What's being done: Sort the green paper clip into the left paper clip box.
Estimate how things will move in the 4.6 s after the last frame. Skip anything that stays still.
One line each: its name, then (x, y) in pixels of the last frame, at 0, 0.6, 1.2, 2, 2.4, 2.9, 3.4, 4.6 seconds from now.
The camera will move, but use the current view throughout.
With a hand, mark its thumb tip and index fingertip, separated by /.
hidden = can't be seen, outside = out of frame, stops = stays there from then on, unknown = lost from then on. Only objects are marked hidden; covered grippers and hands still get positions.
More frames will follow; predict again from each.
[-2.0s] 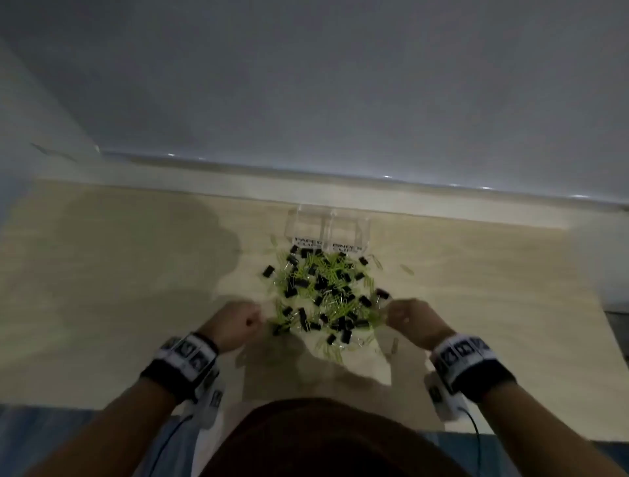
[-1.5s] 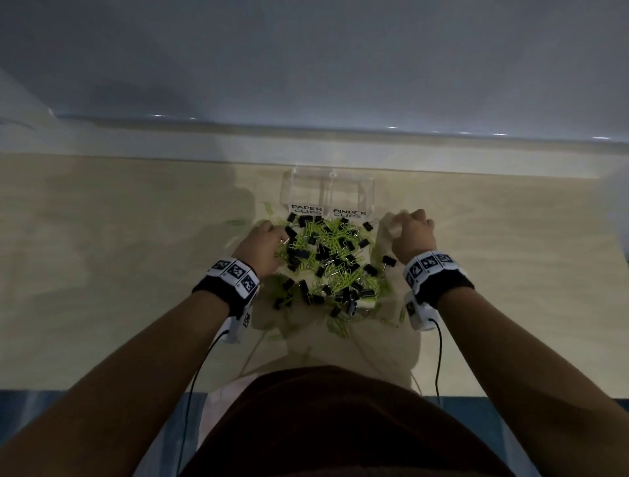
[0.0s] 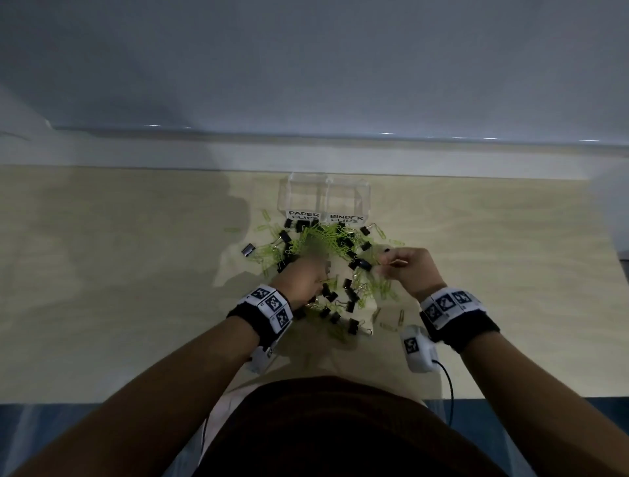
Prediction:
bunch of green paper clips: (374, 258) (310, 192) (307, 203) (307, 203) (307, 203) hidden hidden hidden
bunch of green paper clips: hidden hidden hidden hidden (369, 259) (311, 197) (309, 204) hidden
left hand: (322, 283)/(324, 278) (300, 191)/(296, 187) (333, 293)/(338, 280) (330, 278)/(333, 278) (317, 287)/(315, 286) (304, 210)/(301, 208) (326, 321)/(331, 304) (336, 309)/(341, 299)
right hand: (378, 272)/(380, 265) (325, 194)/(319, 188) (387, 314)/(393, 290) (378, 288)/(372, 287) (372, 267)/(369, 263) (323, 199)/(315, 190) (376, 331)/(377, 318) (352, 318)/(346, 306)

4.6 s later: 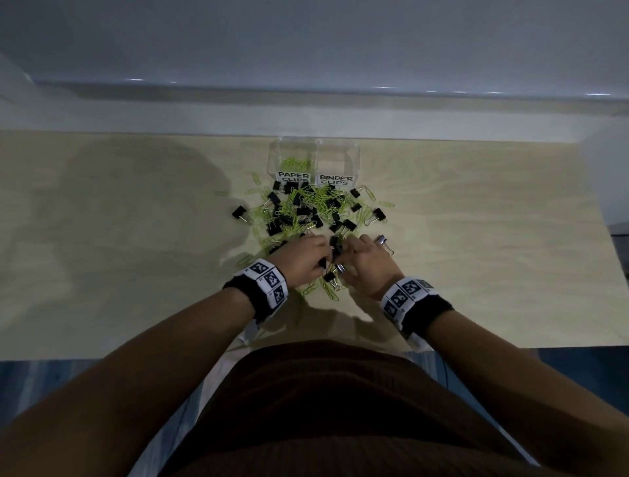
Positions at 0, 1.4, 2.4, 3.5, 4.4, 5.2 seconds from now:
black binder clip: hidden (381, 242) (407, 251) stops
bunch of green paper clips: hidden (336, 271) (337, 268) (301, 156) (293, 164) hidden
left hand: (326, 267)/(330, 257) (316, 239)/(319, 233) (331, 282)/(319, 246) (293, 159)/(290, 158) (263, 250)/(262, 248) (270, 277)/(265, 275)
right hand: (341, 275)/(336, 264) (381, 251)/(385, 238) (335, 289)/(345, 250) (310, 152)/(308, 146) (305, 265)/(299, 259) (288, 249)/(285, 241)

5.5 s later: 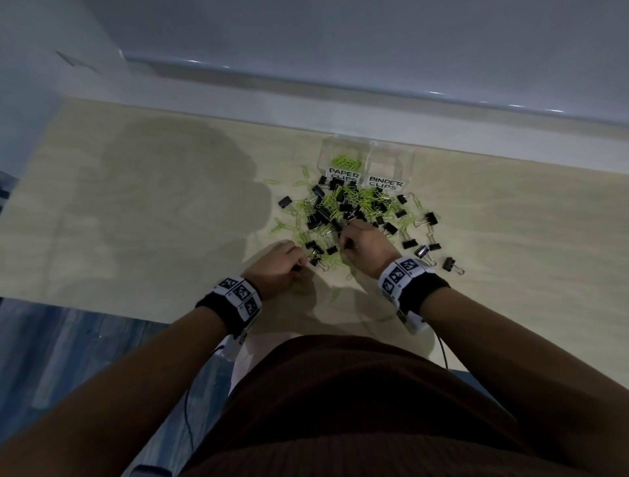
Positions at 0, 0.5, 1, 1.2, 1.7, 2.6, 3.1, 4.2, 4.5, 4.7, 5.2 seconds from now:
black binder clip: (298, 266) (279, 245) (261, 224) stops
black binder clip: hidden hidden (324, 250) (324, 250) (321, 250) (256, 233) stops
bunch of green paper clips: hidden hidden hidden hidden hidden (342, 258) (347, 257) (358, 191) (351, 147) (350, 162) (350, 162)
left hand: (297, 268)/(303, 263) (295, 230)/(298, 222) (312, 243)/(320, 239) (292, 229)/(297, 224) (313, 246)/(329, 245) (298, 298)/(286, 240) (334, 266)/(333, 248) (339, 194)/(339, 190) (344, 143)/(346, 141) (344, 150)/(348, 143) (297, 282)/(301, 255)
right hand: (347, 250)/(343, 248) (391, 238)/(386, 231) (340, 256)/(334, 254) (361, 249)/(361, 246) (336, 271)/(321, 263) (404, 274)/(406, 253) (365, 273)/(359, 259) (368, 206)/(369, 198) (358, 146)/(357, 141) (360, 161)/(357, 149) (368, 297)/(375, 260)

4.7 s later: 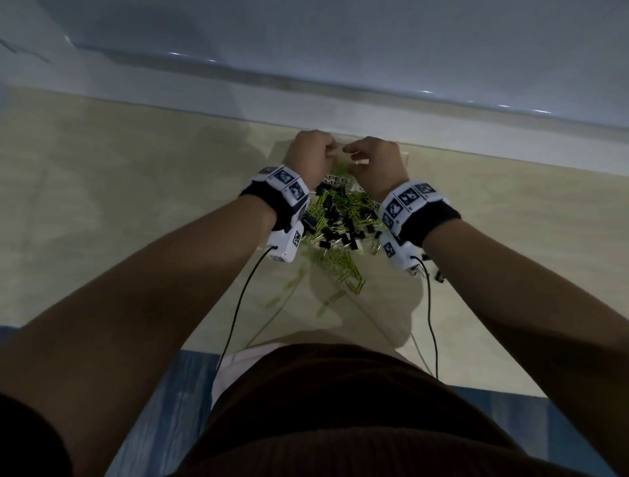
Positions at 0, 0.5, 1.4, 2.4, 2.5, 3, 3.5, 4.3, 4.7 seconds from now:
black binder clip: hidden hidden hidden hidden hidden hidden (282, 250) (238, 262) (238, 262)
bunch of green paper clips: hidden (340, 264) (334, 262) (332, 163) (331, 163) hidden hidden hidden hidden
left hand: (332, 154)/(336, 146) (282, 297)/(286, 267) (329, 270)/(320, 260) (325, 170)/(320, 160) (311, 206)/(306, 198) (294, 240)/(295, 239) (215, 230)/(219, 220) (244, 210)/(247, 204) (302, 232)/(310, 218)
right hand: (349, 167)/(346, 152) (357, 312)/(364, 272) (350, 271)/(345, 265) (346, 162)/(340, 152) (336, 192)/(326, 190) (321, 225)/(313, 221) (284, 254)/(291, 253) (282, 192)/(285, 196) (403, 246)/(406, 244)

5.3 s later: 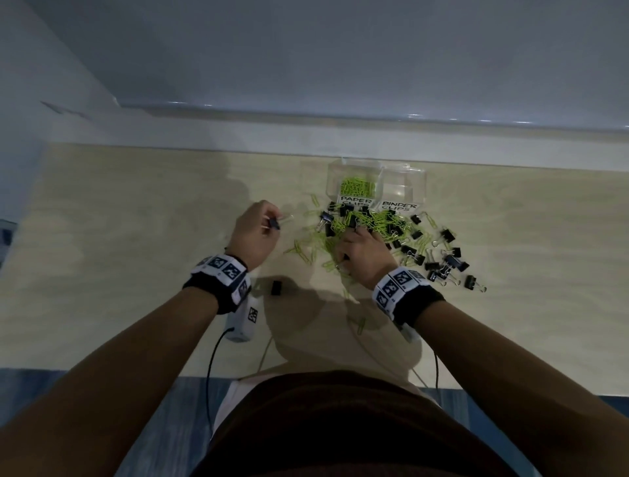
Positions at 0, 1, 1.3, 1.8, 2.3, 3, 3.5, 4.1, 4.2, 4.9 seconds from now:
bunch of green paper clips: hidden hidden hidden hidden hidden (326, 247) (304, 250) (330, 260) (327, 258) (359, 185)
left hand: (273, 225)/(278, 219) (294, 210)/(296, 205) (272, 222)/(277, 213) (336, 218)/(336, 203) (306, 218)/(295, 214) (285, 223)/(284, 216) (296, 265)/(293, 235) (330, 280)/(325, 247) (329, 272)/(326, 249) (350, 190)/(350, 186)
right hand: (344, 262)/(342, 262) (325, 236)/(320, 223) (331, 235)/(324, 226) (345, 239)/(336, 230) (327, 243)/(319, 222) (381, 244)/(378, 228) (319, 236)/(308, 223) (335, 275)/(335, 238) (334, 266)/(332, 239) (374, 188)/(371, 186)

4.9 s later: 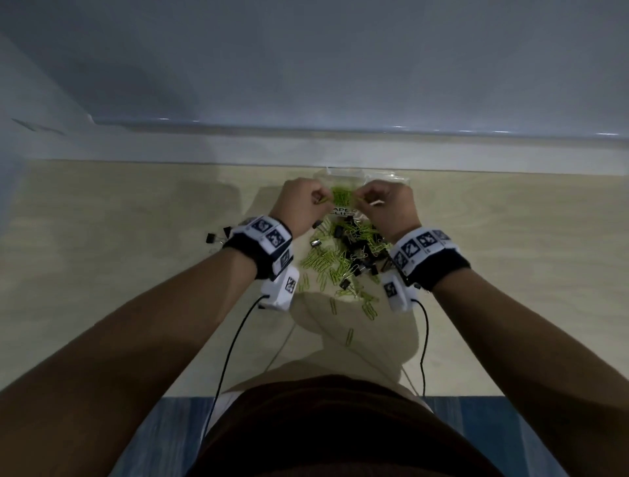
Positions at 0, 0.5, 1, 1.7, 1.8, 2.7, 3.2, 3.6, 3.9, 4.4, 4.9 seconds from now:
black binder clip: hidden hidden (349, 292) (349, 292) (349, 292) (346, 292) (344, 292) (321, 275) (304, 263) (286, 240) (270, 219)
black binder clip: hidden hidden hidden hidden hidden (370, 274) (385, 272) (426, 267) hidden hidden hidden
bunch of green paper clips: hidden hidden (328, 266) (328, 266) (328, 266) (328, 266) (328, 266) (328, 266) (328, 266) (328, 266) (315, 276)
left hand: (333, 202)/(333, 199) (327, 213)/(336, 209) (308, 250)/(318, 241) (302, 235)/(329, 223) (299, 233)/(319, 220) (354, 292)/(355, 295) (334, 292)/(347, 285) (336, 300)/(348, 295) (310, 265)/(310, 263) (277, 237)/(284, 226) (310, 292)/(310, 259)
right hand: (357, 200)/(354, 197) (369, 228)/(360, 227) (349, 279)/(352, 268) (412, 276)/(408, 257) (420, 272)/(427, 253) (373, 275)/(367, 266) (394, 275)/(394, 272) (418, 270)/(423, 260) (362, 276)/(357, 270) (384, 283)/(377, 272) (326, 279)/(312, 254)

